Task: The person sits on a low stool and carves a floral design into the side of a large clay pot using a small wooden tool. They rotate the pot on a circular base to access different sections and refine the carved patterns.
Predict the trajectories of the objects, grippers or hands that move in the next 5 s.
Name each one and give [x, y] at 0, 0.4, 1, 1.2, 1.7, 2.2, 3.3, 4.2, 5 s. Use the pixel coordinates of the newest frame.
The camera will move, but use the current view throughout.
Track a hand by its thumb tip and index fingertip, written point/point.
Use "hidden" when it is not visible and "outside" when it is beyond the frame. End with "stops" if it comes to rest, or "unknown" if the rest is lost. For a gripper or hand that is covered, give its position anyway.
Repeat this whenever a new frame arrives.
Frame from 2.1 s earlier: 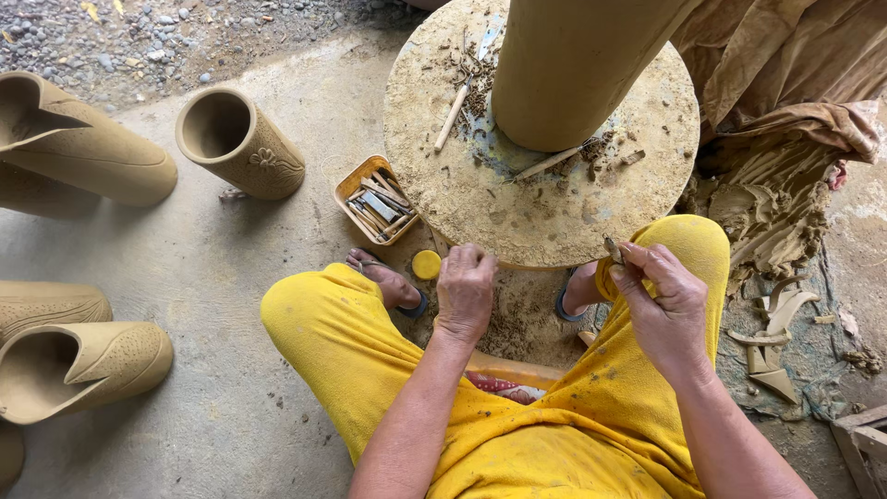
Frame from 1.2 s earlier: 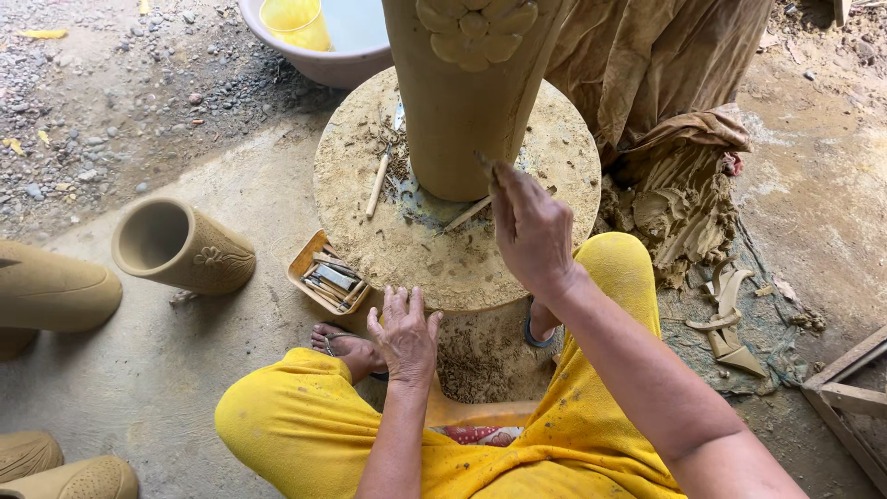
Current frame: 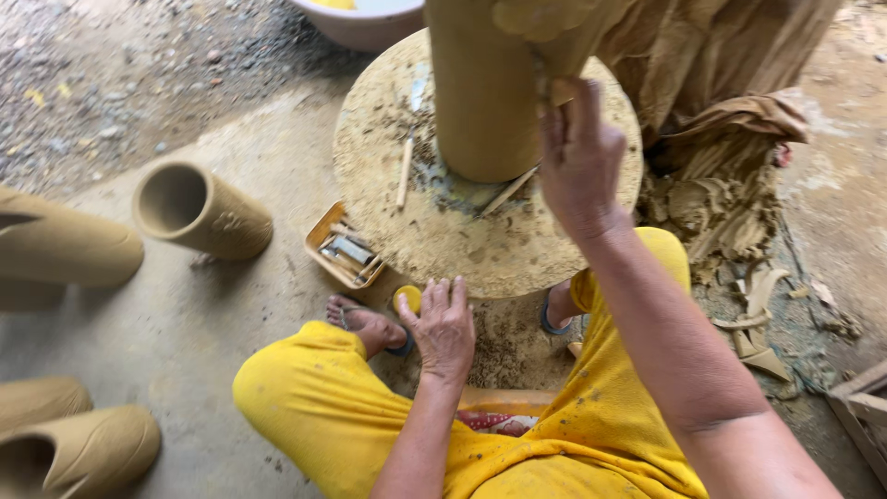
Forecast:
small carving tool: [543, 86] [541, 77] [548, 79] [542, 77] [540, 88] [540, 118] [536, 138] [531, 164] [531, 169]
large clay pot with flower relief: [506, 72] [506, 72] [506, 72] [506, 72] [506, 72] [506, 72] [506, 72] [501, 79] [501, 93]
left hand: [468, 306]/[458, 278] [466, 305]/[455, 277] [461, 304]/[450, 278] [459, 302]/[450, 277] [461, 305]/[451, 278] [460, 303]/[450, 277] [458, 303]/[449, 278] [455, 296]/[438, 277] [457, 303]/[429, 272]
right hand: [547, 93]/[555, 88] [543, 97]/[544, 89] [557, 93]/[544, 98] [552, 105]/[545, 94] [549, 123]/[542, 111] [544, 144]/[539, 135] [543, 162]/[539, 147] [540, 185]/[537, 166] [532, 183]/[531, 161]

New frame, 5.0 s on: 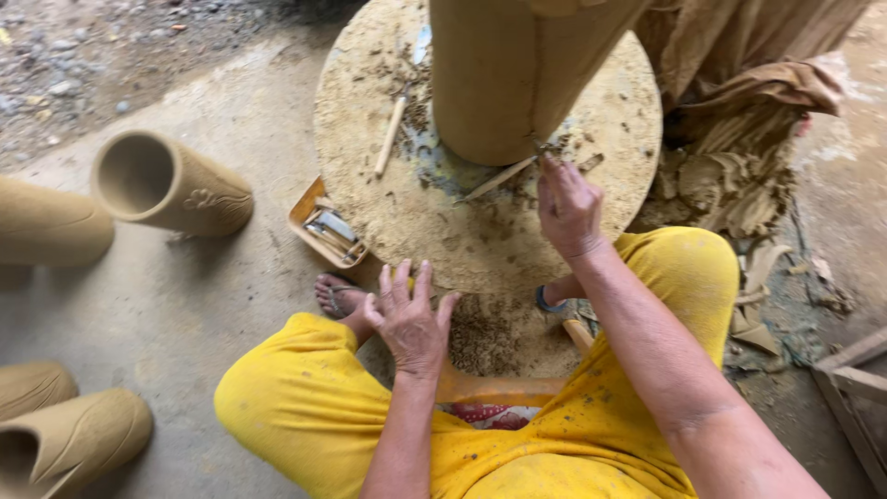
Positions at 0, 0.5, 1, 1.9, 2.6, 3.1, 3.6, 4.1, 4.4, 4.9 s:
small carving tool: [541, 154] [536, 156] [541, 163] [554, 191] [557, 179] [561, 164] [570, 74] [569, 58] [569, 56] [567, 82]
large clay pot with flower relief: [511, 69] [513, 66] [514, 69] [520, 48] [527, 22] [514, 43] [520, 10] stops
left hand: [455, 297]/[425, 265] [449, 296]/[420, 264] [443, 295]/[414, 262] [444, 293]/[414, 261] [434, 284]/[411, 258] [450, 293]/[433, 266] [458, 294]/[426, 254] [464, 299]/[429, 256] stops
right hand: [540, 168]/[541, 145] [543, 178]/[544, 155] [545, 178]/[544, 162] [558, 205]/[554, 211] [536, 277]/[531, 284] [567, 178]/[564, 178] [570, 115]/[579, 97] [567, 99]/[577, 77] [567, 99]/[573, 75] [567, 119]/[572, 85]

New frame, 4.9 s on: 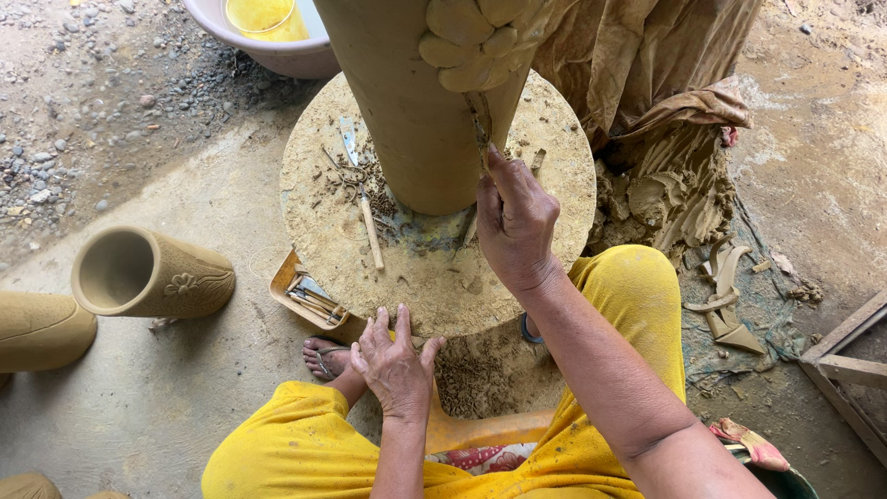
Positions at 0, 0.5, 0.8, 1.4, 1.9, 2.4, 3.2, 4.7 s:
small carving tool: [484, 144] [485, 159] [487, 165] [486, 176] [486, 180] [488, 186] [489, 192] [495, 206]
large clay pot with flower relief: [427, 87] [427, 87] [427, 87] [427, 87] [427, 87] [427, 87] [427, 87] [432, 119]
left hand: [441, 342]/[403, 307] [439, 340]/[402, 308] [439, 340]/[401, 307] [438, 344]/[399, 309] [435, 342]/[398, 310] [431, 342]/[397, 308] [430, 342]/[394, 308] [383, 334]/[358, 290]
right hand: [492, 173]/[486, 147] [493, 184]/[487, 156] [494, 192]/[490, 160] [490, 203]/[490, 175] [490, 205]/[493, 176] [492, 212]/[493, 185] [495, 213]/[495, 188] [502, 220]/[499, 209]

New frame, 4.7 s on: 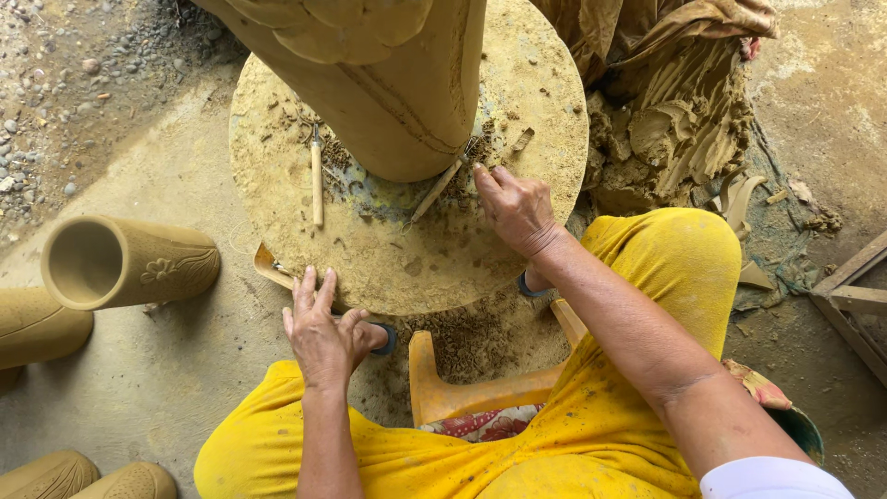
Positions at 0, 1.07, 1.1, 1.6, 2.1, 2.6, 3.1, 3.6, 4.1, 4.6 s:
small carving tool: [473, 165] [487, 198] [488, 198] [488, 190] [487, 195] [492, 205] [494, 177] [491, 183] [490, 191] [487, 190]
left hand: [365, 314]/[332, 271] [350, 310]/[316, 263] [350, 311]/[316, 264] [366, 316]/[331, 274] [390, 317]/[347, 279] [400, 322]/[357, 284] [398, 321]/[353, 285] [386, 319]/[345, 281] [388, 319]/[348, 280] [396, 318]/[355, 281]
right hand: [481, 182]/[477, 168] [483, 180]/[479, 160] [482, 178]/[477, 158] [482, 171]/[475, 154] [479, 170]/[473, 153] [481, 180]/[471, 165] [488, 156]/[481, 140] [483, 163]/[476, 145] [479, 166]/[471, 152] [475, 165]/[466, 151]

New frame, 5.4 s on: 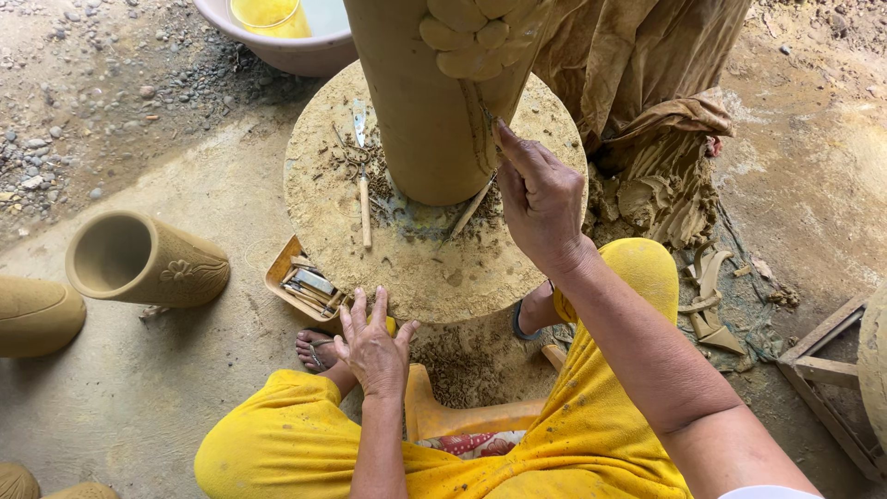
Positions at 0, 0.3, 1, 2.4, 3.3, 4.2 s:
small carving tool: [496, 129] [494, 140] [478, 116] [496, 185] [487, 163] [548, 231]
left hand: [418, 328]/[381, 291] [419, 328]/[383, 291] [426, 329]/[388, 293] [431, 329]/[390, 292] [425, 329]/[388, 293] [391, 253]/[381, 250]
right hand: [499, 156]/[496, 121] [499, 169]/[497, 137] [487, 157]/[485, 121] [509, 205]/[503, 193] [493, 195]/[493, 160] [543, 208]/[545, 190]

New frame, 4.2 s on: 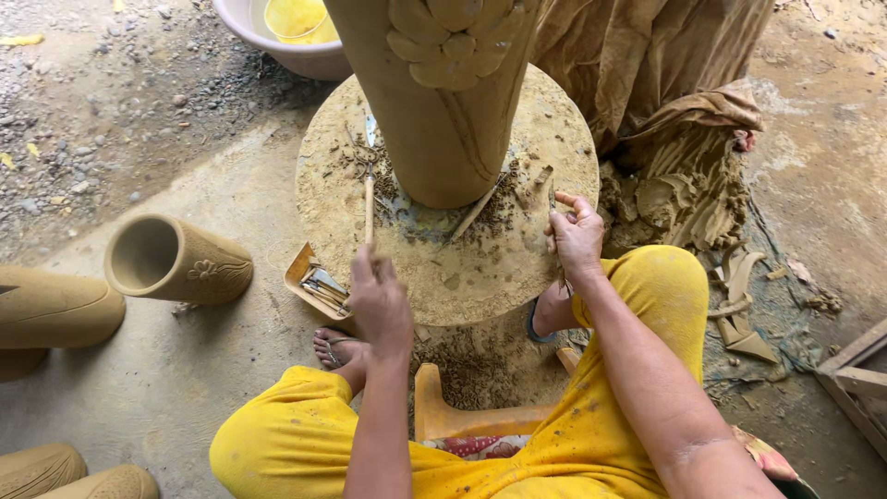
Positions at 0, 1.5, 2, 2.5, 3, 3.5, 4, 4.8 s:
small carving tool: [556, 233] [547, 245] [432, 166] [427, 141] [516, 206] [512, 194] [523, 202] [508, 215]
round pottery turntable: [448, 189] [448, 189] [440, 187] [443, 187] [443, 182] [455, 172] stops
left hand: [394, 256]/[386, 253] [390, 231]/[346, 206] [444, 280]/[422, 244] [472, 280]/[438, 249] [414, 244]/[384, 217] [404, 248]/[379, 229] [393, 244]/[374, 227] [348, 235]/[315, 222]
right hand: [550, 210]/[553, 191] [541, 218]/[544, 198] [449, 202]/[442, 170] [448, 188]/[439, 154] [512, 183]/[511, 164] [508, 178]/[502, 163] [508, 180]/[506, 160] [508, 187]/[501, 172]

